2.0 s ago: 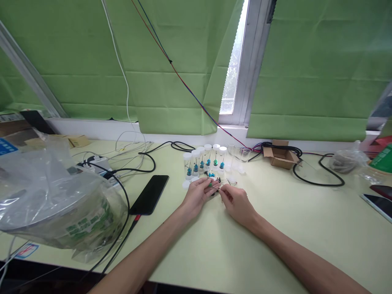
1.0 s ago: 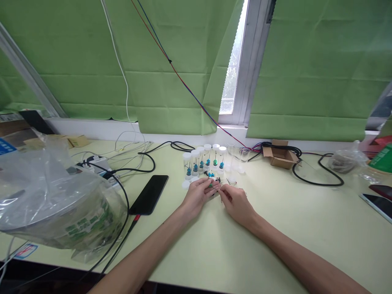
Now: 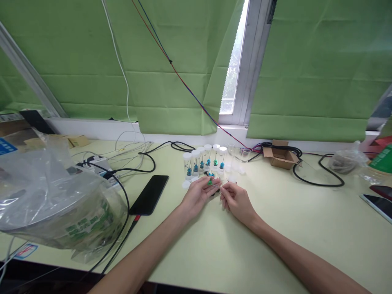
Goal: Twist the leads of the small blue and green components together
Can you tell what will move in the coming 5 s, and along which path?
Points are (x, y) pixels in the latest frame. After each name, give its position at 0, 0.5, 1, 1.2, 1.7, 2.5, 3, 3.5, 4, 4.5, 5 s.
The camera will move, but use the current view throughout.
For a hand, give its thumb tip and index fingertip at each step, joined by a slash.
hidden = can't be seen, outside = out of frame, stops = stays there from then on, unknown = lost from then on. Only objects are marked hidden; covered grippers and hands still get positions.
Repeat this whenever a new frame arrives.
left hand: (212, 178)/(212, 180) (211, 177)/(212, 179) (210, 177)/(212, 179) (210, 177)/(211, 179) (210, 177)/(211, 179) (212, 177)/(213, 178) (217, 181)/(216, 180) stops

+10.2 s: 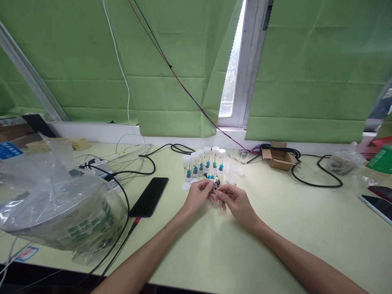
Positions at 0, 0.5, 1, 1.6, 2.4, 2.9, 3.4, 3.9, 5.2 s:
right hand: (218, 192)/(217, 195) (221, 188)/(219, 197) (223, 187)/(219, 194) (222, 188)/(218, 194) (218, 193)/(217, 194) (219, 192)/(220, 195) (220, 192)/(222, 199) (220, 190)/(224, 200) (219, 194)/(220, 202)

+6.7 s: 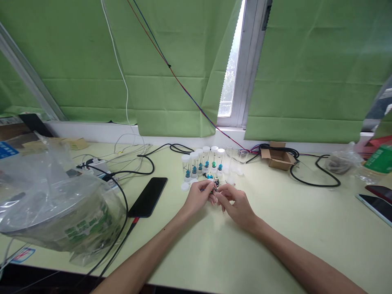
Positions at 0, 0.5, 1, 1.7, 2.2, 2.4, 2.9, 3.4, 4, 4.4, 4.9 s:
right hand: (218, 194)/(218, 196) (219, 195)/(213, 194) (217, 196)/(218, 200) (220, 192)/(223, 205) (221, 191)/(222, 205) (221, 191)/(222, 204) (221, 191)/(222, 203) (220, 193)/(216, 195) (221, 193)/(215, 190) (220, 193)/(216, 191) (219, 193)/(218, 195)

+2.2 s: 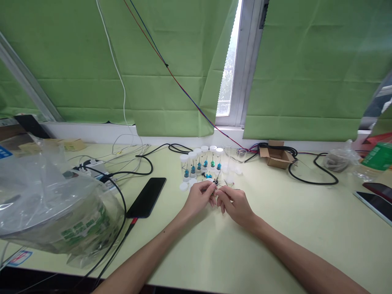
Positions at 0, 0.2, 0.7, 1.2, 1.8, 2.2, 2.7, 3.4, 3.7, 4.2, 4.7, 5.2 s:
right hand: (219, 191)/(220, 204) (219, 191)/(221, 204) (219, 191)/(220, 203) (219, 193)/(215, 195) (219, 192)/(214, 190) (219, 192)/(214, 191) (217, 192)/(216, 195) (219, 192)/(219, 199) (220, 192)/(217, 196) (220, 193)/(212, 195) (217, 197)/(210, 198) (215, 196)/(212, 200)

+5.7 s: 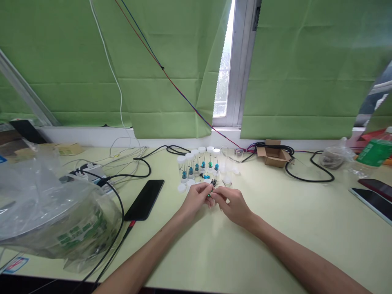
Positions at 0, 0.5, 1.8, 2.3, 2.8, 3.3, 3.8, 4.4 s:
left hand: (217, 185)/(216, 196) (217, 184)/(216, 196) (216, 195)/(218, 199) (217, 185)/(218, 196) (215, 183)/(215, 196) stops
right hand: (214, 193)/(213, 203) (216, 192)/(215, 203) (214, 196)/(211, 203) (216, 192)/(213, 200) (215, 191)/(206, 193) (213, 195)/(207, 194) (212, 194)/(211, 195) (215, 189)/(218, 198)

